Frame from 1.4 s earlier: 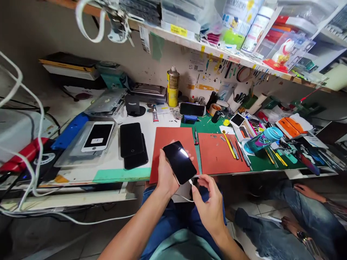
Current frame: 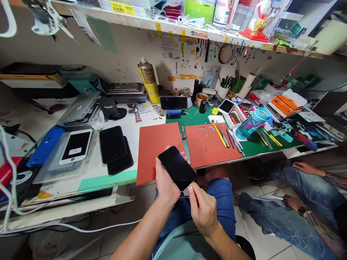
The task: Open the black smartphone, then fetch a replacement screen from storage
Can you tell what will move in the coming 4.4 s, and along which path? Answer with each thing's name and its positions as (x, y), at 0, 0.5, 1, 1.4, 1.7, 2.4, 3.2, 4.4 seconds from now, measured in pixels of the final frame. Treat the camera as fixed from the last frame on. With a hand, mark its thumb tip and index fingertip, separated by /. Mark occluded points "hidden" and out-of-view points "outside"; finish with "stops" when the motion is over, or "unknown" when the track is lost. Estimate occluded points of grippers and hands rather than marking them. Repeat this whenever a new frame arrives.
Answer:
black smartphone: (177, 168) (176, 168) (186, 180) (189, 180) (191, 181) (197, 180) (202, 178) (220, 174)
white charging cable: (117, 226) (121, 218) stops
left hand: (158, 155)/(169, 145) (160, 153)/(171, 144) (170, 163)/(181, 153) (172, 163)/(186, 155) (175, 162)/(190, 156) (180, 161)/(192, 155) (202, 170)/(192, 154) (213, 158)/(214, 151)
right hand: (192, 192)/(187, 183) (197, 195)/(203, 181) (191, 202)/(198, 182) (196, 203)/(199, 183) (209, 200)/(205, 184) (224, 198)/(217, 183) (229, 195)/(220, 183) (247, 190)/(234, 181)

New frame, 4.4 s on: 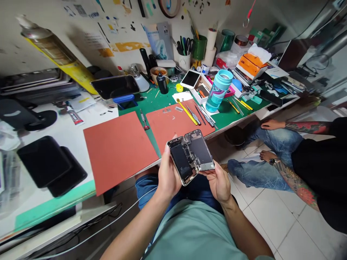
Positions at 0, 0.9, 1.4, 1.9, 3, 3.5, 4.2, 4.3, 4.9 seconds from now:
black smartphone: (187, 157) (190, 157) (190, 157) (189, 157) (166, 170) (154, 171) (122, 160) (116, 163) (114, 157)
left hand: (171, 144)/(177, 135) (164, 142)/(180, 134) (182, 146)/(177, 133) (190, 150)/(175, 135) (143, 153)/(160, 141) (126, 158)/(144, 143) (69, 168)/(99, 163) (74, 171)/(98, 168) (132, 199)/(139, 201)
right hand: (216, 164)/(204, 159) (218, 160)/(207, 160) (218, 161)/(207, 160) (218, 164)/(207, 160) (189, 188)/(181, 171) (164, 196)/(163, 176) (147, 160)/(122, 147) (145, 160)/(121, 147) (139, 161)/(131, 150)

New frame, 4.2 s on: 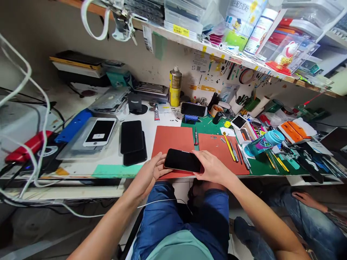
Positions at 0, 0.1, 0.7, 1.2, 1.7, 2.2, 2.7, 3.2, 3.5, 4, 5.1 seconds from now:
left hand: (165, 152)/(173, 155) (165, 154)/(170, 159) (177, 198)/(177, 203) (174, 171)/(176, 152) (170, 166)/(175, 151) (167, 165)/(174, 154) (167, 167)/(174, 156) (168, 165)/(172, 155) (168, 160)/(171, 153) (168, 149)/(172, 153) (169, 145)/(167, 154)
right hand: (197, 171)/(190, 152) (195, 169)/(187, 151) (197, 169)/(193, 157) (185, 211)/(188, 206) (183, 207)/(186, 201) (193, 177)/(195, 174) (192, 167)/(191, 150) (195, 163)/(191, 151) (196, 159)/(193, 151) (203, 158)/(202, 160) (202, 160)/(199, 161)

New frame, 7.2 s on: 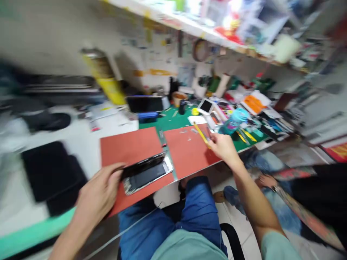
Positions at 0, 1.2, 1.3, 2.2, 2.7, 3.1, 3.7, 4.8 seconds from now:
black smartphone: (146, 175) (135, 177) stops
thin black pry tool: (210, 132) (157, 157) (157, 157) (157, 160) (159, 160) (158, 159) (160, 160) (186, 149)
left hand: (121, 171)/(131, 166) (110, 175)/(119, 169) stops
right hand: (209, 142)/(207, 144) (153, 156)/(159, 157) (153, 157)/(159, 158) (153, 158)/(160, 159) (153, 160)/(159, 160) (153, 158)/(161, 158) (153, 160)/(159, 160) (181, 147)/(187, 150)

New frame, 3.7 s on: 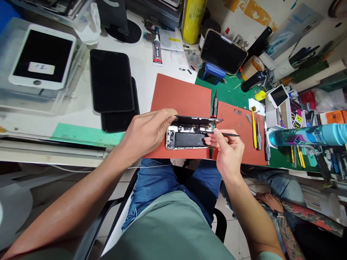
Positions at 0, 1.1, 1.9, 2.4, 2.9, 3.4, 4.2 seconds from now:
thin black pry tool: (223, 134) (247, 137) (242, 139) stops
right hand: (215, 129)/(217, 131) (243, 131)/(242, 137) (200, 134)/(197, 131) (199, 134)/(195, 131) (202, 137)/(195, 132) (203, 141)/(195, 131) (197, 136)/(193, 131)

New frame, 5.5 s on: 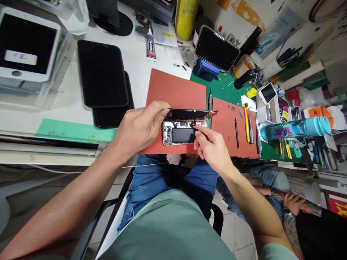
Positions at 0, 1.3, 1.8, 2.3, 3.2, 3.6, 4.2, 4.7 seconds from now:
black smartphone: (186, 130) (186, 131) (186, 131) (185, 131) (188, 130) (191, 131) (193, 132) (190, 130)
left hand: (166, 112)/(171, 113) (165, 112)/(170, 113) (166, 112)/(171, 113) (166, 113)/(170, 112) (167, 112)/(169, 113) (169, 116)/(172, 115) (173, 118)/(174, 117) (172, 114)/(173, 115)
right hand: (196, 132)/(191, 127) (196, 136)/(193, 126) (190, 142)/(191, 126) (193, 142)/(192, 127) (196, 149)/(193, 152) (217, 141)/(214, 138) (214, 137)/(208, 135) (203, 130)/(196, 126)

